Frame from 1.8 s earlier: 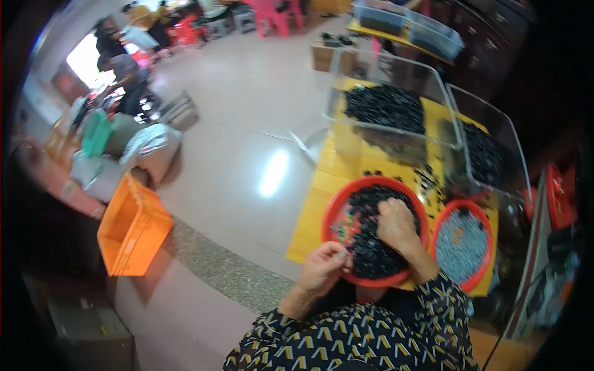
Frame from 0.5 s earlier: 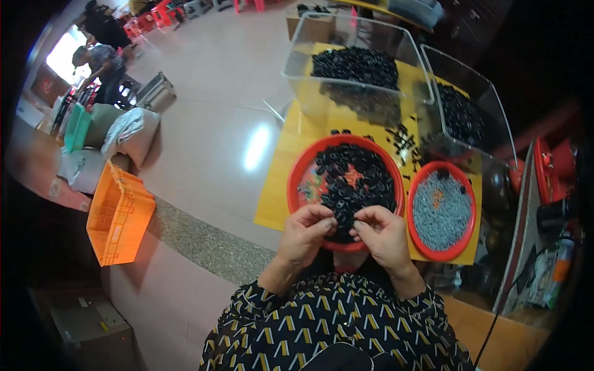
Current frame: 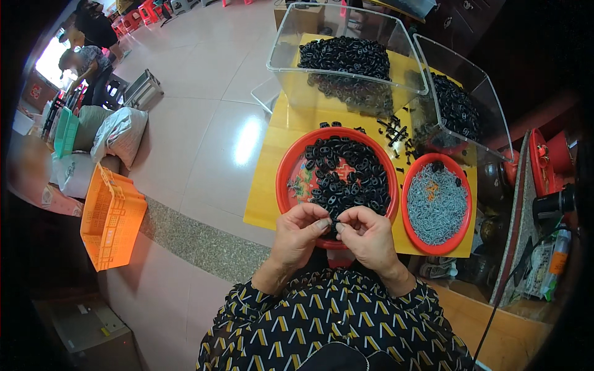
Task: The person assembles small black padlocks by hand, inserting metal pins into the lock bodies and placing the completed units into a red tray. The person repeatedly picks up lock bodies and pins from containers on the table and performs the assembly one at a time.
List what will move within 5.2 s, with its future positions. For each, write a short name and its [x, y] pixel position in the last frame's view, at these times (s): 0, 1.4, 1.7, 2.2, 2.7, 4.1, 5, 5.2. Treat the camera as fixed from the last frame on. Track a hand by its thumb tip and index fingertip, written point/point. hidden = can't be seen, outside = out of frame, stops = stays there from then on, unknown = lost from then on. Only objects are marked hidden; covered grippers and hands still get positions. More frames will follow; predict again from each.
small black plastic insert: [336, 224] [352, 216] [358, 213] [355, 213] [341, 211] [340, 216] hidden hidden
small metal pin: [332, 223] [349, 218] [355, 216] [351, 216] [338, 214] hidden hidden hidden
black lock body: hidden hidden hidden [330, 193] [333, 212] [334, 218] [336, 223] [336, 224]
left hand: [325, 222]/[324, 212] [327, 206]/[328, 199] [317, 174]/[313, 170] [327, 192]/[325, 187] [329, 214]/[332, 203] [332, 226]/[335, 207] [332, 229]/[339, 212] [334, 228]/[341, 213]
right hand: [339, 225]/[339, 221] [352, 219]/[353, 216] [358, 217]/[358, 213] [355, 216]/[353, 212] [344, 210]/[341, 209] [341, 218]/[342, 217] [343, 223]/[342, 221] [341, 221]/[341, 222]

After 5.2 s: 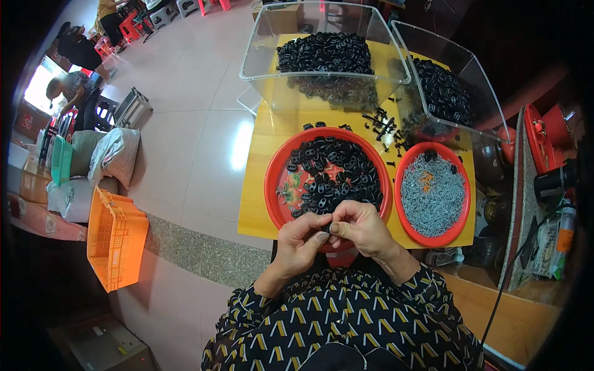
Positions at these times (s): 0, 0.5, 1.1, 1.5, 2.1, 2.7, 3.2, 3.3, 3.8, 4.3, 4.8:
small black plastic insert: hidden hidden hidden hidden hidden [338, 186] [338, 236] [341, 242] [340, 253] [363, 232] [346, 231]
small metal pin: hidden hidden hidden hidden hidden hidden hidden [300, 211] [335, 250] [334, 238] [332, 226]
left hand: [325, 233]/[330, 216] [324, 230]/[325, 212] [323, 241]/[322, 221] [306, 233]/[306, 218] [276, 215]/[275, 205] [294, 195]/[293, 188] [295, 205]/[300, 197] [299, 214]/[300, 210] [332, 249]/[334, 244] [360, 240]/[363, 234] [326, 227]/[326, 213]
right hand: [331, 225]/[332, 225] [342, 219]/[336, 219] [376, 185]/[373, 187] [345, 176]/[344, 169] [308, 185]/[309, 181] [342, 188]/[338, 184] [342, 238]/[336, 232] [344, 242]/[340, 239] [342, 256]/[342, 253] [363, 232]/[362, 226] [348, 235]/[347, 227]

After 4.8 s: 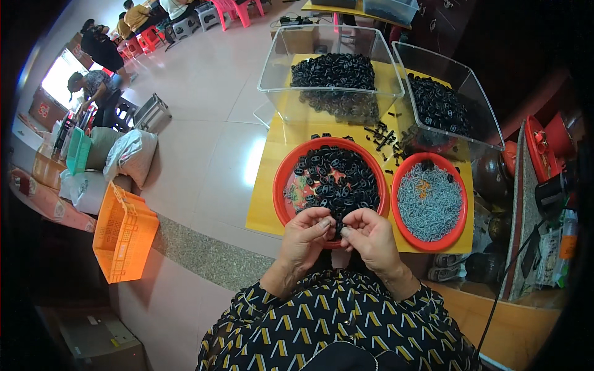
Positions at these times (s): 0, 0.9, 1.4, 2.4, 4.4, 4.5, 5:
small black plastic insert: [343, 226] [333, 225] [352, 214] [352, 211] [342, 209] [342, 210] [336, 217]
small metal pin: [330, 222] [330, 225] [350, 217] [349, 214] [338, 212] [337, 213] [332, 218]
left hand: [325, 222]/[326, 210] [325, 225]/[323, 218] [316, 201]/[315, 195] [322, 188]/[324, 183] [320, 220]/[323, 206] [320, 219]/[323, 205] [321, 223]/[323, 207]
right hand: [344, 230]/[344, 223] [333, 228]/[334, 225] [351, 217]/[351, 212] [356, 212]/[353, 210] [344, 209]/[342, 209] [343, 209]/[341, 209] [336, 219]/[338, 216]

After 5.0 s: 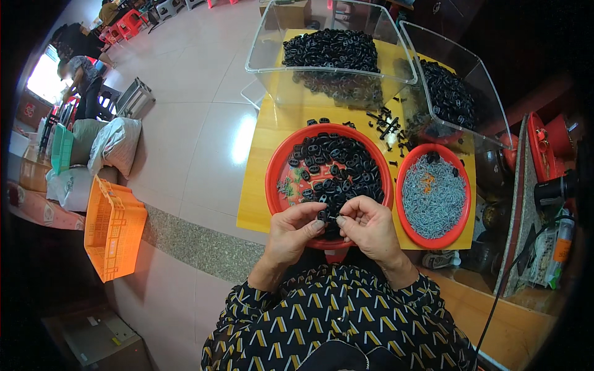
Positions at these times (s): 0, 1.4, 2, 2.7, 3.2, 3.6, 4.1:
black lock body: [324, 216] [329, 222] [331, 226] [330, 223] hidden hidden hidden
left hand: [322, 224]/[324, 205] [328, 228]/[332, 212] [329, 229]/[336, 215] [328, 230]/[330, 211] [320, 320]/[331, 316] [270, 366]/[271, 358] [217, 362]/[210, 352]
right hand: [339, 219]/[341, 216] [338, 222]/[337, 219] [336, 224]/[339, 224] [337, 224]/[335, 225] [456, 112]/[448, 107] [353, 169]/[353, 167] [342, 172]/[340, 168]

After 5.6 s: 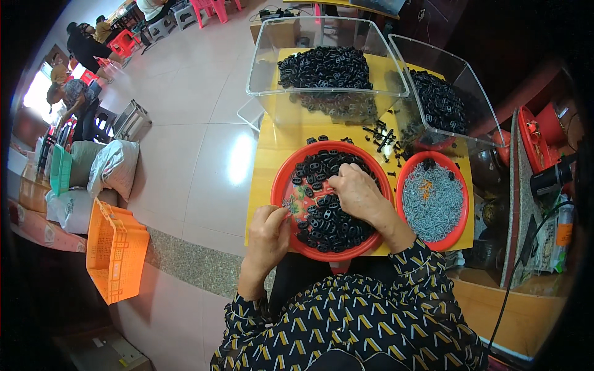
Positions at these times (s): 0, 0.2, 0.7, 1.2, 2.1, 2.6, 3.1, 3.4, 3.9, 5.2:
black lock body: hidden hidden hidden hidden [349, 221] [355, 220] [340, 227] [333, 226] [331, 228] [337, 225]
left hand: [286, 220]/[287, 211] [285, 221]/[284, 213] [302, 213]/[305, 206] [319, 199]/[318, 195] [345, 225]/[344, 213] [348, 226]/[349, 215] [339, 235]/[336, 220] [331, 235]/[330, 220] [332, 234]/[330, 219] [327, 234]/[327, 231]
right hand: [342, 189]/[338, 186] [338, 189]/[335, 187] [335, 189]/[336, 185] [353, 193]/[356, 190] [363, 222]/[355, 219] [363, 220]/[355, 219] [350, 222]/[341, 220] [343, 223]/[334, 222] [337, 224]/[327, 223] [344, 220]/[335, 222]

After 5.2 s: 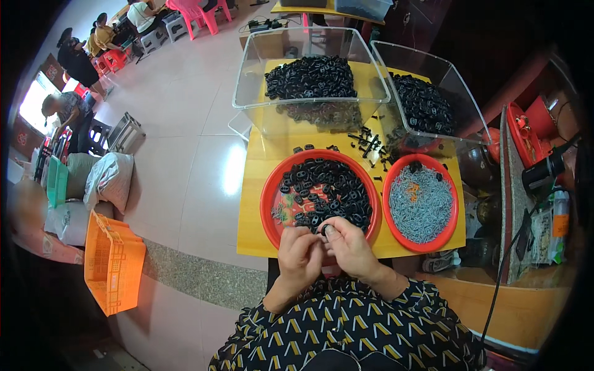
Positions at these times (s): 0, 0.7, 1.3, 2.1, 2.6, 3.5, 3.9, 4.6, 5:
small black plastic insert: hidden hidden hidden [323, 240] [322, 241] [340, 227] [341, 225] [327, 234] [323, 233]
small metal pin: hidden hidden [300, 236] [318, 240] [319, 242] [338, 230] [338, 227] [323, 237] [318, 235]
left hand: [314, 240]/[314, 237] [300, 241]/[302, 235] [297, 239]/[297, 232] [314, 243]/[315, 239] [316, 243]/[318, 243] [294, 202]/[291, 195] [299, 201]/[293, 194] [305, 236]/[304, 224] [310, 238]/[310, 225]
right hand: [329, 226]/[322, 228] [324, 203]/[326, 199] [326, 198]/[325, 194] [327, 240]/[324, 233] [327, 243]/[325, 238] [342, 225]/[337, 221] [343, 227]/[339, 224] [330, 234]/[327, 229] [326, 235]/[322, 229]

